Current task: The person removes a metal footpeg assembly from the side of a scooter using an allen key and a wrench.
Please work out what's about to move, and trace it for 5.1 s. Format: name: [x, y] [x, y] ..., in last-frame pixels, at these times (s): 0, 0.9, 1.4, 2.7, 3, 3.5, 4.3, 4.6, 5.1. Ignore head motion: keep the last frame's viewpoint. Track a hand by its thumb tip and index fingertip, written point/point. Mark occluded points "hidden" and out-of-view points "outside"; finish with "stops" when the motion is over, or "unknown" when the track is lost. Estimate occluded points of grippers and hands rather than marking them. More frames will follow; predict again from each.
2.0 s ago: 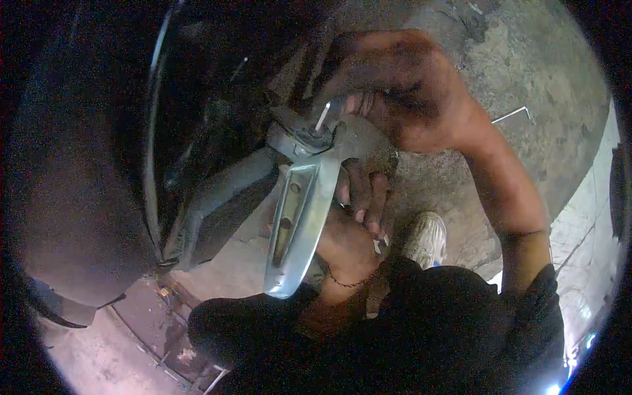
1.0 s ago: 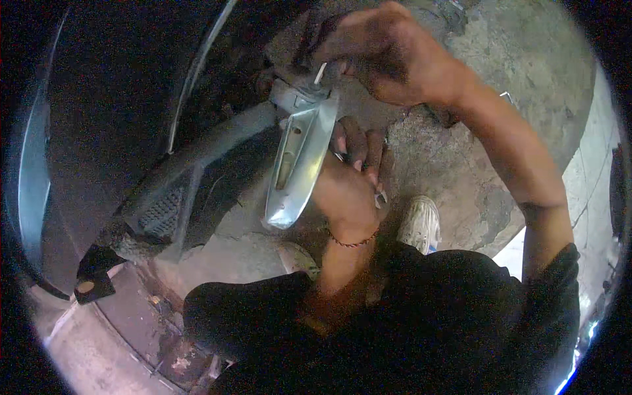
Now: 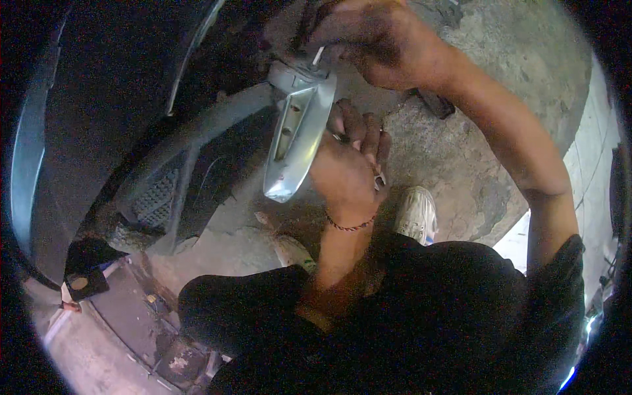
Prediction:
silver allen key: [318, 56] [315, 51] [311, 65] hidden [344, 1] [360, 36] [364, 40] [377, 92] [384, 78]
small combination wrench: [358, 156] [357, 157] [356, 163] [356, 163] [353, 164] [354, 164] [355, 167] [358, 194] [354, 166]
left hand: [305, 112]/[332, 124] [297, 104]/[334, 112] [302, 105]/[337, 134] [292, 111]/[332, 134] [288, 113]/[329, 135] [286, 121]/[330, 141] [294, 129]/[329, 132] [309, 113]/[332, 136] [318, 106]/[343, 126]
right hand: [346, 67]/[310, 47] [342, 60]/[314, 45] [312, 55]/[313, 54] [298, 62]/[286, 43] outside/[361, 6] outside [341, 42]/[335, 43] [350, 83]/[345, 75] [351, 94]/[357, 58]

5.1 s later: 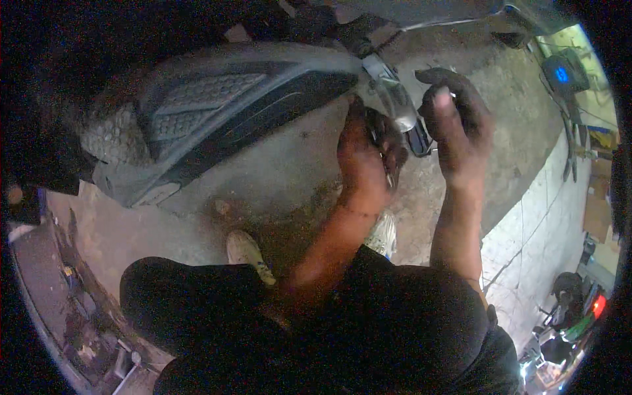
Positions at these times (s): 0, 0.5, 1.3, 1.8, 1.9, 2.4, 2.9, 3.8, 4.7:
silver metal footpeg: [396, 103] [411, 98] [422, 99] [416, 96] [418, 100] [416, 120] [405, 113] [419, 94] [409, 104]
small combination wrench: [381, 156] [377, 118] [401, 168] hidden hidden hidden hidden [414, 160] hidden
left hand: [370, 101]/[385, 122] [358, 107]/[394, 116] [363, 84]/[400, 114] [374, 89]/[420, 102] [386, 93]/[415, 107] [424, 112]/[417, 102] [403, 102]/[402, 103] [368, 83]/[411, 106] [385, 92]/[419, 109]
right hand: [440, 94]/[431, 80] [397, 137]/[411, 87] [409, 135]/[422, 87] [406, 135]/[421, 85] [405, 134]/[419, 87] [406, 129]/[416, 97] [401, 128]/[403, 97] [420, 118]/[420, 90] [411, 120]/[409, 92]

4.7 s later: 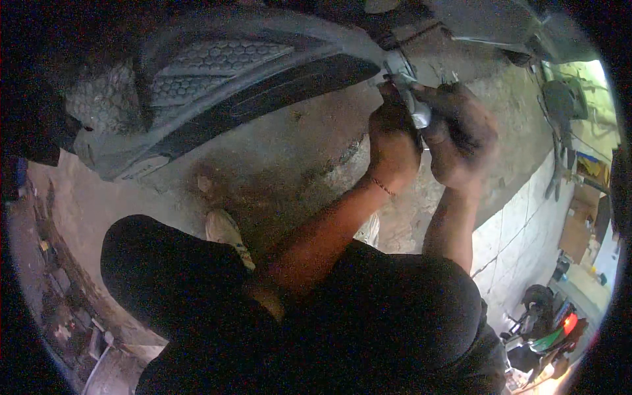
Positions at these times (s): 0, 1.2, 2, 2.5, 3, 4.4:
silver metal footpeg: [413, 102] [394, 98] [394, 98] [413, 74] [409, 87] [379, 107]
silver allen key: hidden hidden hidden hidden [460, 108] [420, 143]
small combination wrench: hidden hidden [403, 156] [385, 135] [396, 160] hidden
left hand: [391, 86]/[421, 107] [363, 93]/[398, 99] [381, 83]/[398, 115] [387, 78]/[388, 101] [374, 77]/[413, 101] [360, 141]/[383, 142]
right hand: [422, 118]/[422, 90] [447, 127]/[442, 107] [447, 128]/[445, 113] [446, 129]/[446, 111] [399, 128]/[414, 99] [407, 164]/[404, 133]

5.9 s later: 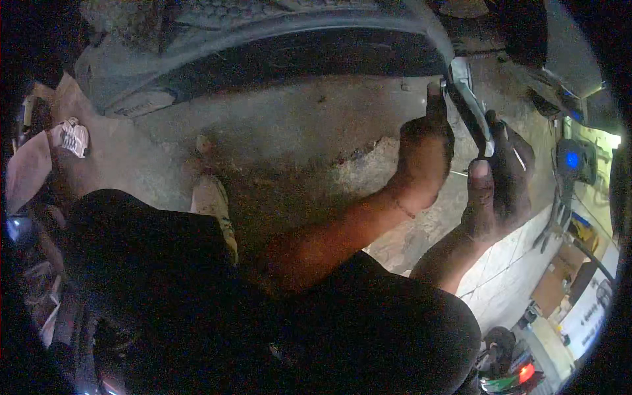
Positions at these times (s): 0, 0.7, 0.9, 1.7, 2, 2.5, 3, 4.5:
silver metal footpeg: [472, 117] [446, 119] [449, 156] [430, 89] [297, 9] hidden hidden outside
silver allen key: [518, 157] [478, 136] [471, 132] hidden hidden [192, 65] hidden hidden
left hand: [445, 99]/[469, 112] [407, 117]/[412, 109] [424, 135]/[424, 122] [444, 110]/[440, 101] [349, 44]/[362, 39] [246, 83]/[238, 73] [268, 83]/[247, 78] [218, 15]/[216, 10]
right hand: [474, 158]/[495, 129] [441, 133]/[450, 118] [442, 156]/[443, 133] [466, 134]/[451, 86] [346, 70]/[320, 39] [196, 100]/[193, 83] [226, 97]/[218, 80] [338, 30]/[334, 24]

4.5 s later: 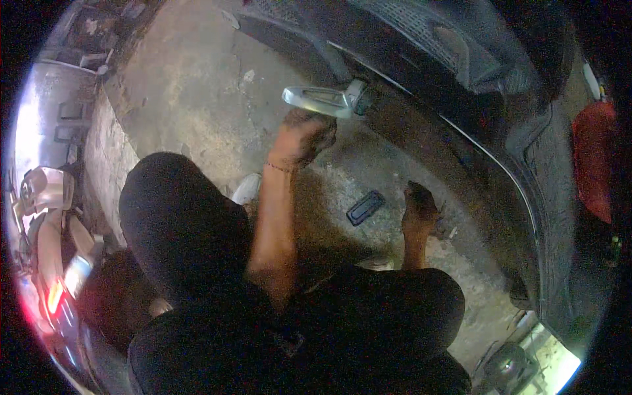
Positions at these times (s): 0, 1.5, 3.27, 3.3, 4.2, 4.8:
silver metal footpeg: [318, 101] [318, 101] [407, 148] [408, 149] [342, 144] [325, 115]
silver allen key: hidden hidden [388, 194] [387, 195] [355, 161] [351, 108]
small combination wrench: hidden [336, 131] [337, 118] [336, 118] [320, 138] [318, 92]
left hand: [322, 119]/[327, 105] [340, 128]/[349, 113] [356, 112]/[364, 112] [356, 112]/[364, 112] [318, 122]/[329, 118] [343, 90]/[342, 86]
right hand: [408, 192]/[411, 184] [335, 127]/[348, 106] [420, 125]/[415, 128] [422, 126]/[418, 130] [347, 170]/[325, 139] [325, 133]/[323, 95]

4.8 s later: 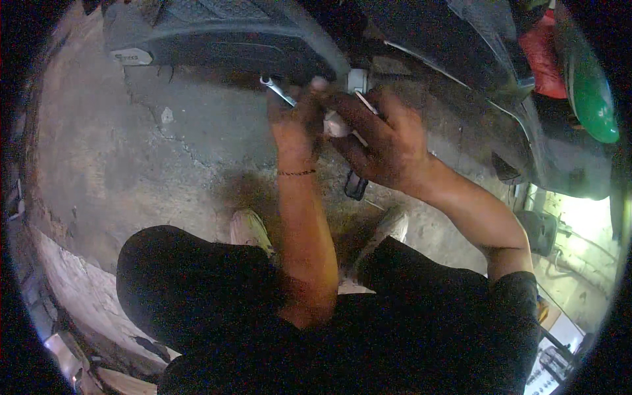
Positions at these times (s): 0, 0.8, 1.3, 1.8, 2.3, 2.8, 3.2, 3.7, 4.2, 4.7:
silver metal footpeg: [338, 120] [346, 138] [340, 125] [338, 106] [351, 112] [328, 103] [340, 120] [347, 137] [329, 106] [332, 65]
silver allen key: [366, 103] [365, 138] [367, 104] hidden hidden hidden hidden hidden hidden [383, 106]
small combination wrench: [283, 95] [281, 90] [285, 90] [286, 92] [311, 104] [311, 114] [311, 128] [287, 128] [272, 101] [277, 91]
left hand: [318, 82]/[303, 77] [320, 81]/[294, 66] [324, 76]/[298, 63] [316, 78]/[305, 71] [299, 93]/[326, 91] [311, 111]/[325, 107] [291, 110]/[315, 91] [338, 132]/[321, 119] [315, 87]/[274, 74] [318, 78]/[291, 69]
right hand: [340, 139]/[332, 100] [354, 158]/[334, 136] [342, 135]/[333, 101] [340, 123]/[334, 82] [374, 137]/[385, 107] [372, 161]/[368, 158] [365, 157]/[363, 153] [359, 155]/[355, 146] [349, 154]/[358, 113] [348, 108]/[365, 96]

